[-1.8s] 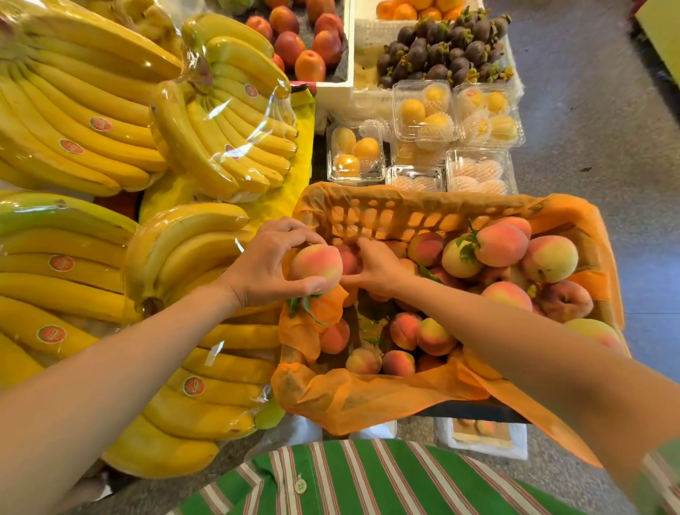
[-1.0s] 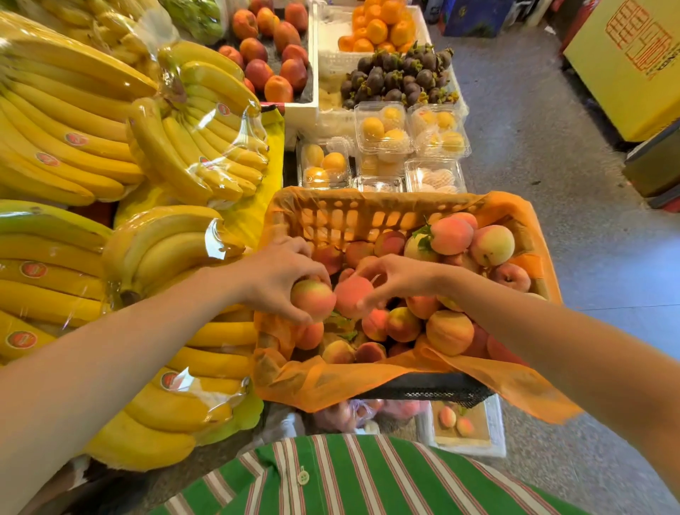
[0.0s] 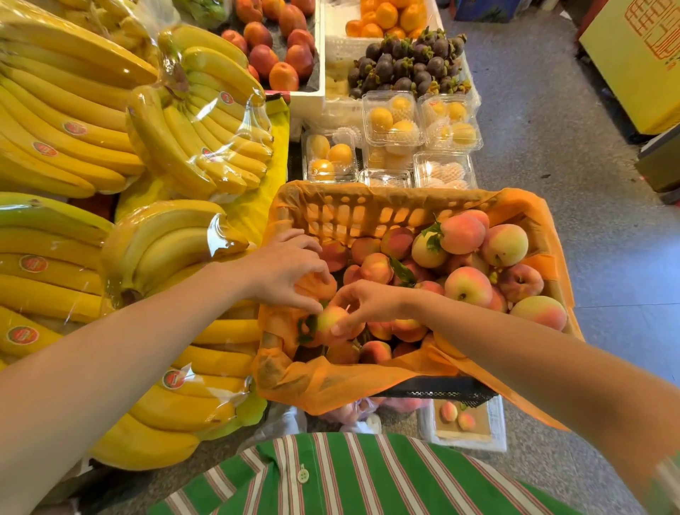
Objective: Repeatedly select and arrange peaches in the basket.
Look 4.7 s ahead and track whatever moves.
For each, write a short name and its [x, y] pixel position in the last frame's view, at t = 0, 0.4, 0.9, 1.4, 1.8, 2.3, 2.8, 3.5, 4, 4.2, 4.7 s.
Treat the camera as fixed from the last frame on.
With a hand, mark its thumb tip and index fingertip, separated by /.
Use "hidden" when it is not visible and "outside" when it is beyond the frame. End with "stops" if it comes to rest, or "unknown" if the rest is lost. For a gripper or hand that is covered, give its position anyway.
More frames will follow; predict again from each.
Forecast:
pink and yellow peach: [334, 323] [315, 353] stops
orange-pink peach: [322, 286] [322, 286] [315, 285] [327, 267] [332, 254] [299, 254] [298, 254] [298, 256] [299, 256] [297, 254] [305, 257]
red and yellow peach: [333, 256] [333, 256] [333, 256] hidden hidden hidden hidden hidden hidden [337, 255] [361, 255]
left hand: [326, 311]/[331, 281] [311, 280]/[307, 279] [299, 273]/[285, 276] [302, 271]/[287, 273] [337, 287]/[343, 228] [311, 278]/[315, 241] [311, 277]/[316, 241] [310, 278]/[315, 241] [310, 276]/[316, 240] [311, 275]/[316, 240] [319, 283]/[321, 234]
right hand: [329, 330]/[327, 315] [326, 321]/[323, 313] [323, 304]/[305, 269] [328, 282]/[320, 252] [339, 247]/[337, 256] [342, 277]/[336, 252] [336, 275]/[327, 246] [321, 292]/[319, 272] [322, 291]/[318, 270] [339, 272]/[330, 241] [369, 270]/[349, 242]

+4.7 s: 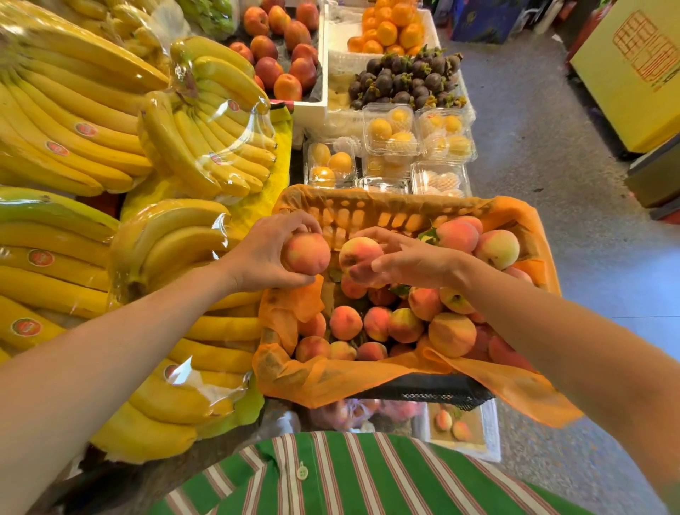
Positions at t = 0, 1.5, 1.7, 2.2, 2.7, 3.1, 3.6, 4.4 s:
orange-pink peach: [307, 254] [333, 269] [327, 264] [327, 289] [327, 294] stops
red and yellow peach: [360, 255] [363, 342] stops
large pink peach: [457, 236] [457, 236] [457, 236] [457, 236] [456, 237] [456, 237] [386, 236] [301, 240]
pale green and pink peach: [496, 248] [496, 248] [496, 248] [496, 248] [496, 249] [496, 249] [446, 239] [336, 263]
left hand: [319, 279]/[322, 234] [329, 291]/[332, 252] [300, 280]/[292, 276] [304, 269]/[294, 270] [412, 234]/[419, 216] [457, 262]/[475, 223] [397, 248]/[405, 226] [309, 248]/[320, 222]
right hand: [367, 268]/[348, 243] [339, 273]/[337, 260] [327, 271]/[331, 248] [329, 287]/[325, 278] [448, 236]/[442, 232] [488, 268]/[489, 231] [442, 246]/[445, 220] [339, 259]/[343, 250]

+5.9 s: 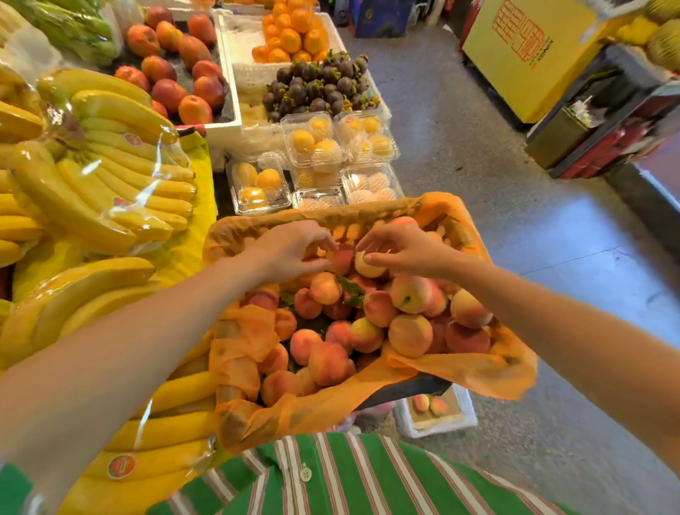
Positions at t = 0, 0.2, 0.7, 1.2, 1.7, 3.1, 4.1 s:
pink and green peach: [411, 292] [411, 292] [411, 294] [310, 313] [293, 323] [295, 306] [295, 306]
yellow-green and red peach: [471, 307] [471, 307] [469, 308] [376, 315] [327, 324] stops
yellow-pink peach: [408, 265] [408, 265] [408, 265] [408, 265] [408, 265] [410, 268] [303, 277]
rosy peach: hidden hidden hidden hidden [430, 298] [430, 298] [394, 289]
left hand: [332, 263]/[335, 249] [379, 287]/[387, 259] [413, 319]/[425, 277] [308, 329]/[328, 301] [289, 326]/[312, 306] [403, 277]/[412, 237] [304, 286]/[316, 259]
right hand: [364, 257]/[360, 250] [416, 283]/[412, 270] [465, 330]/[443, 292] [370, 330]/[360, 297] [324, 334]/[318, 307] [412, 258]/[417, 246] [384, 289]/[394, 267]

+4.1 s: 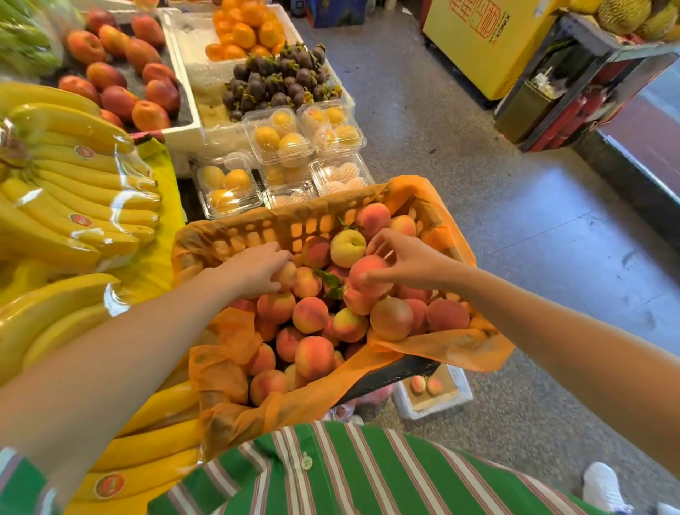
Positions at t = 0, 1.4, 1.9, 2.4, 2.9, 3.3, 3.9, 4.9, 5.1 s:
dimpled dark red peach: [428, 255] [428, 255] [428, 255] [428, 255] [383, 252] [381, 256] [339, 297] stops
rosy peach: [371, 276] [360, 297] [327, 303] [293, 338] stops
large yellow-orange peach: [391, 319] [391, 319] [364, 330] [355, 353] stops
yellow-green peach: [347, 247] [347, 247] [347, 247] [347, 247] [349, 247] [345, 247] [282, 267] [274, 262] [274, 262]
deep red peach: [447, 315] [447, 315] [447, 315] [447, 315] [447, 315] [447, 315] hidden [438, 313] [400, 300]
left hand: [283, 284]/[293, 255] [355, 314]/[373, 281] [329, 317]/[345, 291] [305, 340]/[312, 317] [356, 264]/[349, 226] [354, 267]/[347, 228] [292, 281]/[284, 246] [345, 314]/[357, 287] [344, 313]/[355, 285]
right hand: [361, 277]/[370, 254] [393, 330]/[391, 301] [363, 343]/[358, 309] [350, 334]/[348, 318] [375, 269]/[383, 234] [372, 272]/[376, 239] [338, 309]/[330, 275] [437, 330]/[417, 299] [398, 311]/[383, 283]

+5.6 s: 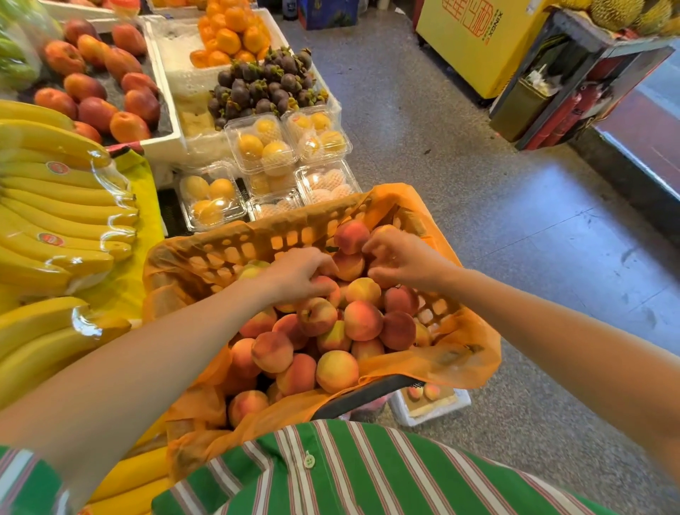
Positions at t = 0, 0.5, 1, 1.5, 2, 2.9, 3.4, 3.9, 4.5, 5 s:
yellow-green peach: [254, 273] [254, 273] [254, 273] [254, 273] [254, 273] [254, 273] [254, 273] [255, 283] [233, 288] [211, 286]
pinkish-red peach: [352, 236] [357, 233] [355, 238] [323, 261] hidden hidden hidden hidden hidden hidden
yellow and blush peach: [382, 235] [379, 245] [377, 249] [368, 279] [357, 271] [303, 342] [252, 393] [259, 384] stops
left hand: [337, 287]/[337, 270] [353, 255]/[358, 213] [349, 258]/[356, 220] [327, 279]/[330, 246] [323, 263]/[332, 238] [263, 341]/[265, 325] [196, 380]/[211, 350] [198, 348]/[205, 328] [199, 320]/[189, 276] [201, 320]/[192, 283]
right hand: [369, 276]/[366, 253] [386, 254]/[381, 230] [377, 266]/[380, 233] [362, 282]/[367, 259] [352, 279]/[353, 253] [305, 348]/[293, 323] [250, 403]/[236, 376] [245, 326]/[235, 303] [225, 308]/[226, 272] [223, 303]/[220, 269]

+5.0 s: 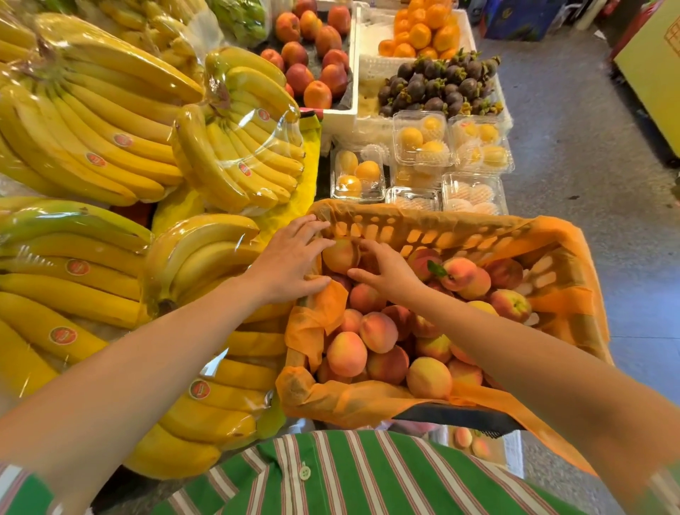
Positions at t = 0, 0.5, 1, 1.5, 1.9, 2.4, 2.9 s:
dimpled dark red peach: [429, 318] [429, 318] [429, 318] [429, 318] [427, 319] [430, 328] [419, 344]
rosy peach: [378, 331] [381, 332] [375, 306] [363, 294] [373, 300] hidden hidden
pink peach with a leaf: [459, 273] [454, 270] [413, 262] [424, 264] [444, 277] stops
orange-red peach: hidden hidden [353, 326] [353, 326] [345, 336] [378, 322] [378, 323]
left hand: [334, 278]/[333, 243] [383, 353]/[392, 319] [382, 318]/[386, 283] [370, 303]/[372, 275] [351, 348]/[361, 321] [389, 334]/[386, 301] [392, 331]/[393, 299]
right hand: [349, 271]/[355, 240] [447, 289]/[447, 257] [402, 281]/[414, 250] [405, 271]/[401, 257] [406, 316]/[402, 291] [428, 340]/[421, 306] [430, 333]/[424, 304]

